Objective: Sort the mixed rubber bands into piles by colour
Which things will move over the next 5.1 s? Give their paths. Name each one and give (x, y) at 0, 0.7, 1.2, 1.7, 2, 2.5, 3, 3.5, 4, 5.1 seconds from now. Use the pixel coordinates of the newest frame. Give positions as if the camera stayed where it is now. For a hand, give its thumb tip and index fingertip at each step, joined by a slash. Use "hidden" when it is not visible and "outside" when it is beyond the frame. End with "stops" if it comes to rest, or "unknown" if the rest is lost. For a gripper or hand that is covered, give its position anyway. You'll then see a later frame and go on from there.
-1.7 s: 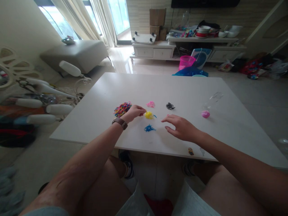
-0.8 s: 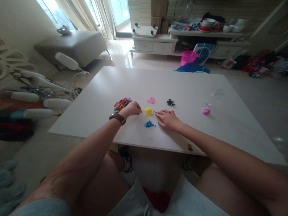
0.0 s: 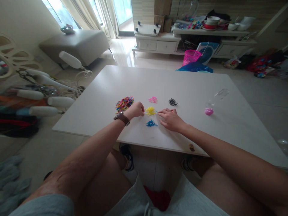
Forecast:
pink rubber band: hidden (153, 115) (153, 115) (154, 117) (155, 118) (159, 106) (152, 100) hidden hidden hidden
left hand: (142, 116)/(144, 114) (157, 117)/(154, 116) (157, 117)/(153, 116) (154, 119)/(154, 118) (153, 118)/(153, 117) (129, 102)/(129, 102) (123, 100)/(123, 99) (124, 99)/(125, 98) (126, 99)/(126, 99) (128, 99)/(127, 99)
right hand: (160, 120)/(157, 116) (159, 123)/(152, 119) (159, 123)/(152, 119) (159, 123)/(153, 120) (160, 120)/(155, 121) (162, 112)/(159, 107) (154, 102)/(153, 102) (140, 107)/(139, 108) (141, 107)/(139, 107) (134, 108)/(134, 110)

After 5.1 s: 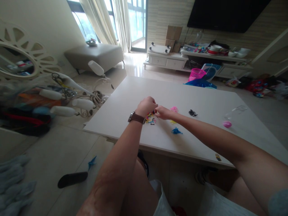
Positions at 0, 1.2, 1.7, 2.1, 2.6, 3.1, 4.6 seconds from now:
red rubber band: hidden (174, 112) (192, 119) (195, 121) (195, 119) (194, 120) hidden
left hand: (157, 107)/(155, 106) (173, 108)/(178, 109) (189, 119)/(193, 117) (192, 121)/(196, 120) (192, 120)/(194, 119) (179, 116)/(178, 116) (189, 122)/(192, 119)
right hand: (156, 115)/(156, 117) (177, 114)/(175, 114) (195, 119)/(194, 119) (196, 121)/(196, 121) (196, 120)/(195, 119) (196, 121)/(195, 120) (193, 122)/(192, 124)

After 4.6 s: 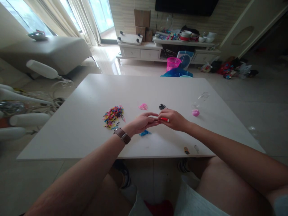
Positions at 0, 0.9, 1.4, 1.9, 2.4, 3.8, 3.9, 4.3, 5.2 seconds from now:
black rubber band: (159, 119) (166, 107) (165, 107) hidden hidden hidden hidden hidden hidden
pink rubber band: hidden hidden hidden hidden hidden (124, 121) (124, 121) (123, 122) (145, 116)
left hand: (156, 120)/(159, 116) (138, 102)/(143, 104) (135, 92)/(135, 94) (132, 96)/(132, 96) (113, 115)/(113, 115) (117, 124)/(117, 123) (117, 123)/(117, 123) (122, 125)/(121, 125) (145, 120)/(145, 119)
right hand: (159, 120)/(159, 122) (167, 106)/(167, 107) (167, 107)/(166, 108) (163, 113)/(162, 113) (149, 120)/(145, 115) (161, 122)/(159, 123) (161, 122)/(159, 123) (161, 123)/(159, 124) (160, 125)/(159, 126)

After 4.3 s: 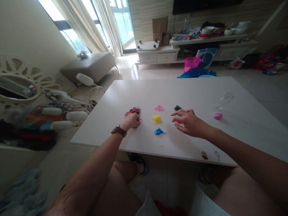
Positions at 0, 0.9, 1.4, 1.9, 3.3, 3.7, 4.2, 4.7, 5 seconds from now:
yellow rubber band: hidden (160, 118) (173, 130) (171, 127) hidden hidden hidden hidden hidden
pink rubber band: (140, 121) (160, 116) (167, 116) (162, 110) (160, 108) hidden hidden hidden hidden
black rubber band: hidden hidden hidden hidden (172, 117) (181, 110) (182, 109) hidden hidden
left hand: (138, 124)/(138, 124) (160, 120)/(160, 119) (170, 117)/(168, 116) (162, 108)/(161, 108) (160, 107)/(158, 106) (155, 103)/(156, 102) (142, 99)/(142, 98) (133, 119)/(133, 118) (132, 122)/(133, 121)
right hand: (175, 124)/(174, 125) (175, 126)/(174, 126) (176, 127)/(175, 128) (176, 135)/(171, 132) (174, 117)/(173, 119) (183, 112)/(180, 111) (183, 109)/(180, 108) (179, 113)/(177, 112) (178, 114)/(176, 114)

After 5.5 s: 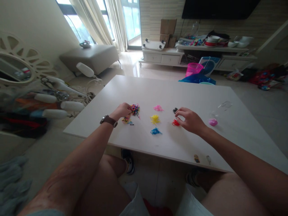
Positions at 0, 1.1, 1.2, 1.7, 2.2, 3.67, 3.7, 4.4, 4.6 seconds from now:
left hand: (130, 113)/(133, 113) (133, 112)/(134, 112) (134, 111)/(135, 111) (136, 113)/(137, 112) (137, 118)/(140, 118) (152, 118)/(154, 119) stops
right hand: (177, 118)/(176, 119) (176, 121)/(176, 122) (176, 121)/(176, 122) (176, 122)/(176, 124) (176, 123)/(175, 125) (174, 128)/(169, 126) stops

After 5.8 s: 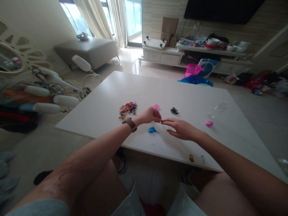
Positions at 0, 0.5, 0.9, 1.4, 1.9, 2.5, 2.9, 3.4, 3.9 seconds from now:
black rubber band: (161, 121) (162, 120) (164, 121) (175, 112) hidden hidden hidden hidden hidden
left hand: (161, 122)/(161, 120) (163, 120)/(161, 118) (156, 105)/(153, 103) (152, 97)/(151, 96) (137, 96)/(137, 95) (126, 114)/(128, 113) (124, 116)/(128, 113) (126, 114)/(128, 112) (128, 113)/(130, 112)
right hand: (168, 130)/(159, 124) (169, 129)/(160, 124) (170, 129)/(162, 124) (175, 119)/(173, 113) (177, 117)/(176, 111) (175, 119)/(174, 115) (174, 119)/(173, 116) (173, 119)/(173, 117) (173, 120)/(174, 119)

